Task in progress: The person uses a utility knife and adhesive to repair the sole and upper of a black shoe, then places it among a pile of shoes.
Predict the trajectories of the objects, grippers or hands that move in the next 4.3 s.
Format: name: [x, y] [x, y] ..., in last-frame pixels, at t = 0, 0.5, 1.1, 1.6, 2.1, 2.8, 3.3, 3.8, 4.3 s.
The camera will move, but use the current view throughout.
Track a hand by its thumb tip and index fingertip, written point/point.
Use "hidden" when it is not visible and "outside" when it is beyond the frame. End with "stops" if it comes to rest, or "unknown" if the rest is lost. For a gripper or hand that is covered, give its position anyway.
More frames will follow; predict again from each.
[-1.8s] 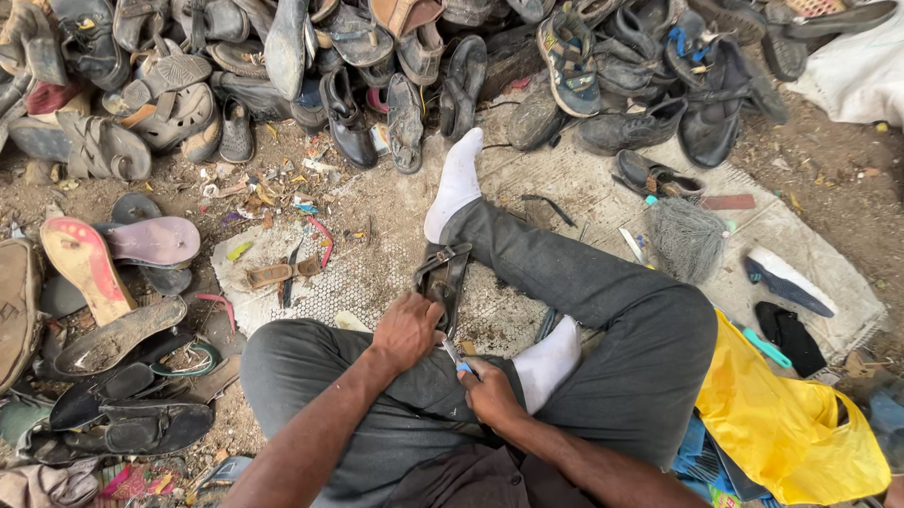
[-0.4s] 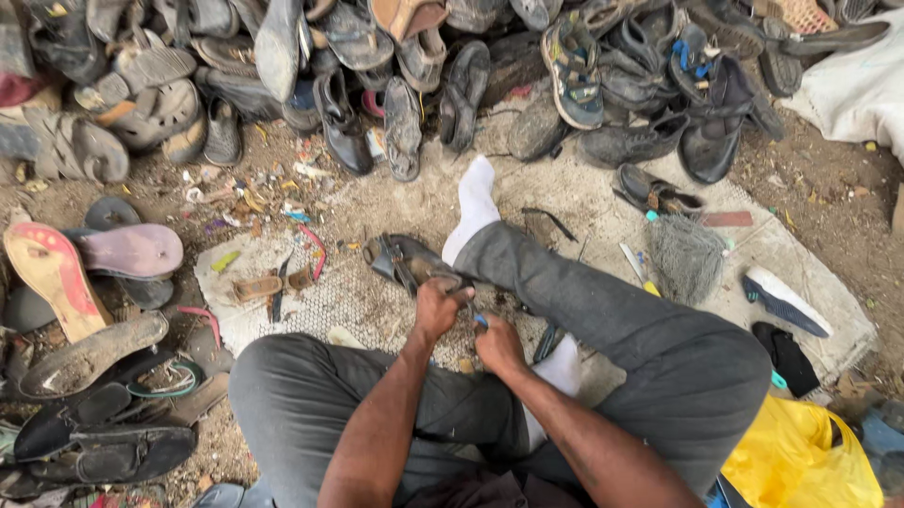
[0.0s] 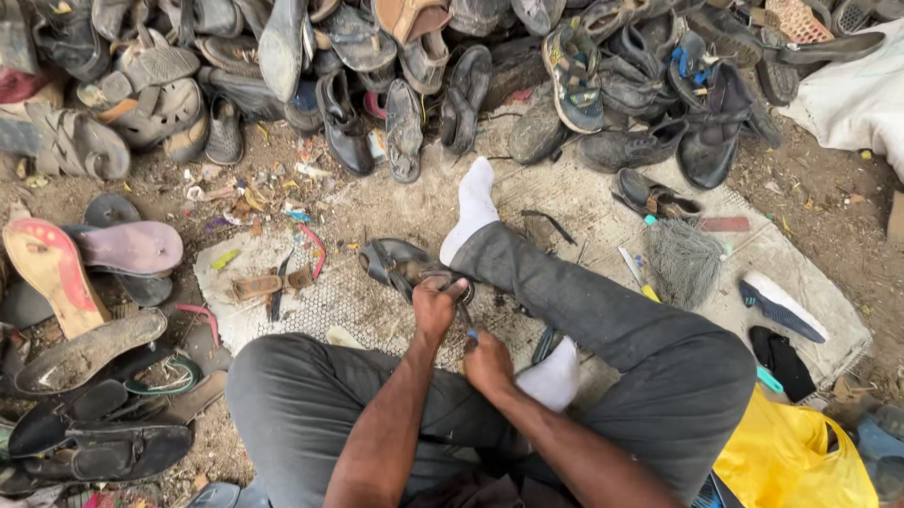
blue-handled utility knife: [470, 329] [478, 315] [473, 311] [449, 314] [457, 342] [458, 355] [440, 375] [460, 360] [472, 378]
black strapped sandal with brown sole: [410, 270] [409, 311] [404, 303] [402, 299] [408, 294] [416, 293] [409, 275] [426, 285] [443, 294]
left hand: [464, 283]/[456, 290] [463, 276]/[452, 283] [446, 283]/[442, 283] [437, 276]/[431, 275] [433, 315]/[418, 307] [438, 292]/[430, 292] [406, 275]/[410, 282] [446, 319]/[429, 310] [461, 306]/[456, 310]
right hand: [474, 346]/[474, 334] [483, 328]/[483, 318] [477, 322]/[477, 314] [453, 322]/[452, 310] [456, 351]/[461, 346] [461, 361]/[461, 351] [445, 398]/[445, 384] [462, 373]/[460, 360] [481, 395]/[471, 386]

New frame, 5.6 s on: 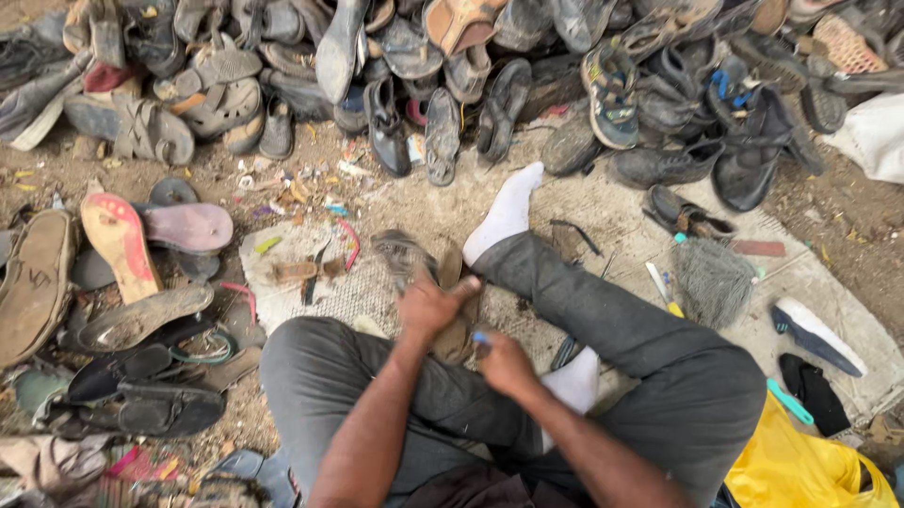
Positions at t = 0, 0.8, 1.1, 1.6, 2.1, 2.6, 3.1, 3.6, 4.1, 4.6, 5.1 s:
blue-handled utility knife: [479, 337] [495, 317] [509, 319] [633, 241] [487, 65] [470, 144] [495, 316] [491, 300] [474, 289] [464, 318] [479, 306]
black strapped sandal with brown sole: [438, 292] [463, 310] [468, 315] [563, 283] hidden hidden hidden hidden hidden hidden hidden
tan leather sandal: [463, 20] [463, 20] [463, 20] [463, 20] [463, 20] [427, 124] [421, 270] [423, 290] [416, 292] [419, 292] [426, 287]
dark brown leather sandal strap: hidden hidden hidden hidden hidden hidden [465, 298] [464, 314] [455, 309] [436, 264] [419, 248]
left hand: [474, 280]/[417, 256] [132, 405]/[130, 393] [398, 323]/[384, 315] [413, 259]/[402, 256] [427, 244]/[418, 244] [406, 228]/[411, 232] [409, 253]/[404, 240] [461, 284]/[457, 265] [457, 272]/[450, 259] [447, 269]/[440, 250] [426, 256]/[415, 239]
right hand: [482, 350]/[477, 334] [469, 330]/[479, 333] [484, 335]/[500, 338] [603, 271]/[606, 273] [473, 42]/[471, 47] [449, 153]/[451, 172] [490, 335]/[495, 351] [499, 315]/[497, 308] [484, 310]/[484, 302] [471, 331]/[471, 326] [489, 332]/[487, 325]

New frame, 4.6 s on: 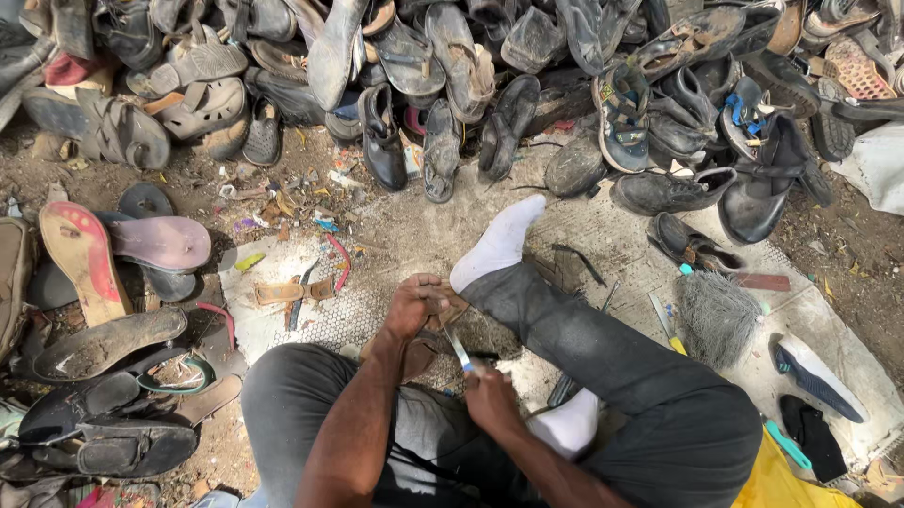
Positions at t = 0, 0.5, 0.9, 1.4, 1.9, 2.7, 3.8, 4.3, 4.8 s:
blue-handled utility knife: [460, 354] [477, 343] [463, 338] [428, 288] [420, 329] [508, 334] [475, 328] [477, 357] [480, 382]
tan leather sandal: [417, 329] [425, 325] [415, 333] [411, 330] [412, 322] [419, 327] [457, 318] stops
dark brown leather sandal strap: [434, 296] [418, 279] [412, 276] [406, 275] [388, 276] [320, 280] stops
left hand: [446, 303]/[439, 283] [426, 290]/[414, 271] [412, 287]/[415, 287] [414, 281]/[408, 280] [395, 277]/[392, 275] [427, 370]/[412, 335] [459, 316]/[448, 323] [455, 311]/[446, 324] [415, 295]/[414, 310]
right hand: [468, 369]/[467, 362] [486, 371]/[484, 362] [470, 356]/[469, 345] [439, 316]/[433, 303] [428, 340]/[424, 330] [515, 357]/[510, 339] [480, 337]/[478, 323] [490, 368]/[486, 344] [490, 395]/[484, 367]

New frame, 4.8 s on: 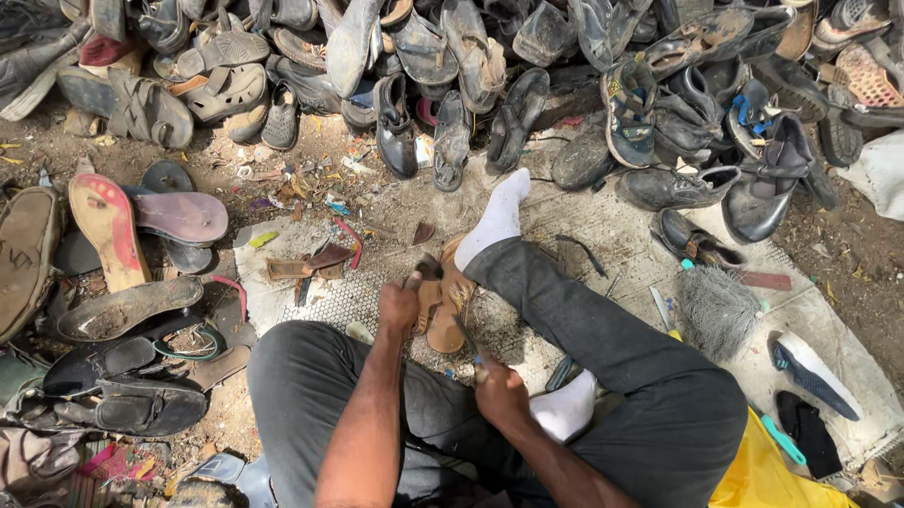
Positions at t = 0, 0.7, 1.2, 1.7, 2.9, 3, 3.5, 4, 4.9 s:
blue-handled utility knife: [476, 358] [429, 287] [426, 304] [476, 354] [512, 333] [550, 354] [568, 340] [567, 288] [671, 169]
tan leather sandal: [451, 296] [445, 291] [445, 284] [451, 301] [485, 318] [503, 335] [482, 339] [498, 328] hidden
black lace-up shoe: [677, 188] [677, 188] [677, 188] [677, 188] [677, 188] [677, 188] [677, 188] [677, 188] [660, 202]
left hand: [418, 273]/[416, 288] [415, 298]/[411, 298] [419, 297]/[407, 294] [360, 250]/[329, 254] [320, 329]/[295, 310] [390, 281]/[377, 262] [451, 311]/[442, 302] [420, 265]/[414, 267] [439, 285]/[427, 286]
right hand: [484, 371]/[481, 345] [438, 308]/[434, 292] [446, 325]/[435, 307] [492, 379]/[488, 353] [497, 355]/[495, 343] [534, 368]/[539, 369] [537, 350]/[550, 356] [554, 314]/[557, 311] [657, 188]/[662, 188]

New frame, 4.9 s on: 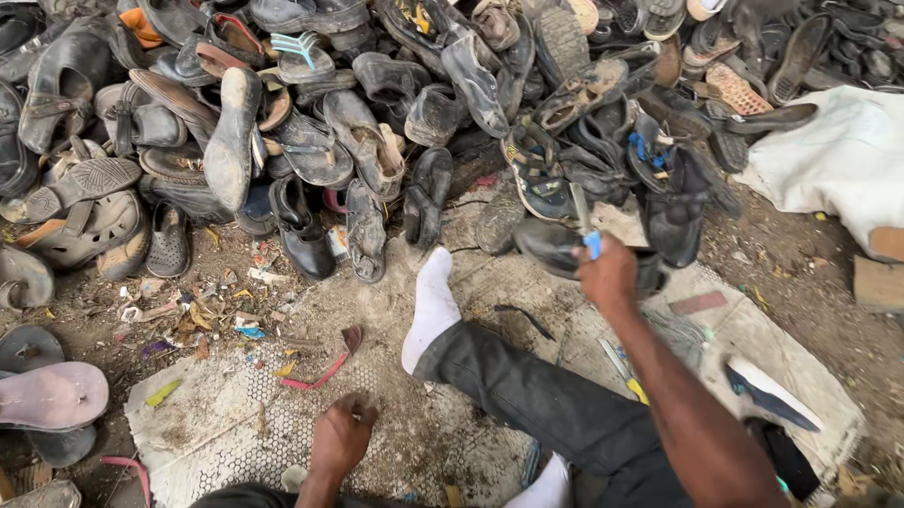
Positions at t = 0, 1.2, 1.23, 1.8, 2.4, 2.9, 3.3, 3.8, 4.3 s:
blue-handled utility knife: [588, 231] [458, 446] [459, 445] [455, 469] [397, 414] [401, 418] [418, 437] [422, 461] [426, 480]
black lace-up shoe: [586, 257] [376, 396] [376, 395] [367, 384] [375, 383] [378, 381] [380, 388] [395, 384] [405, 393]
left hand: [378, 405]/[366, 406] [376, 450]/[369, 443] [375, 445]/[368, 440] [372, 422]/[366, 419] [374, 423]/[370, 419] [378, 423]/[376, 426] [385, 419]/[376, 431] [406, 421]/[396, 414] [425, 418]/[425, 426]
right hand: [580, 252]/[584, 251] [463, 472]/[469, 484] [463, 472]/[470, 485] [467, 496]/[473, 505] [415, 428]/[416, 419] [422, 440]/[421, 425] [434, 454]/[432, 438] [424, 475]/[424, 496] [425, 495]/[428, 504]

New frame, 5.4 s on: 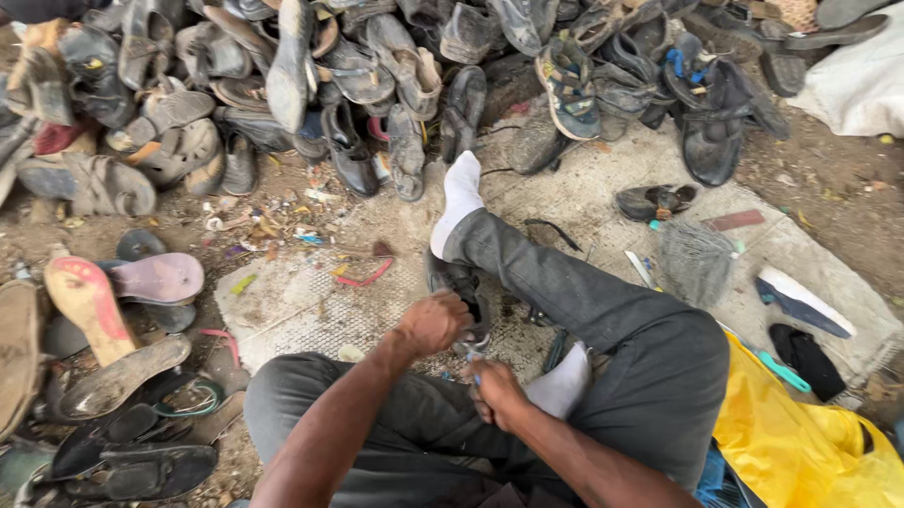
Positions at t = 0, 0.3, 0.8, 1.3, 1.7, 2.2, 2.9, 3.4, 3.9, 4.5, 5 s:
blue-handled utility knife: [475, 371] [515, 333] [491, 325] [482, 338] [485, 333] [459, 299] [446, 380] [478, 343] [490, 330] [472, 379] [479, 365]
black lace-up shoe: [459, 299] [470, 289] [475, 281] [473, 287] [462, 288] [427, 310] [429, 307] [448, 307] [458, 305] [461, 286] [461, 292]
left hand: [466, 332]/[458, 327] [513, 314]/[501, 312] [507, 289]/[503, 283] [498, 299]/[494, 287] [460, 310]/[456, 309] [456, 296]/[447, 296] [450, 277]/[442, 288] [454, 297]/[433, 280] [458, 278]/[442, 281] [441, 272]/[432, 280] [427, 285]/[434, 291]
right hand: [470, 370]/[463, 372] [508, 344]/[501, 352] [480, 341]/[478, 355] [476, 346]/[472, 358] [486, 337]/[481, 350] [460, 318]/[467, 326] [448, 389]/[456, 410] [477, 346]/[481, 356] [492, 339]/[497, 347] [471, 389]/[467, 399] [477, 374]/[475, 394]

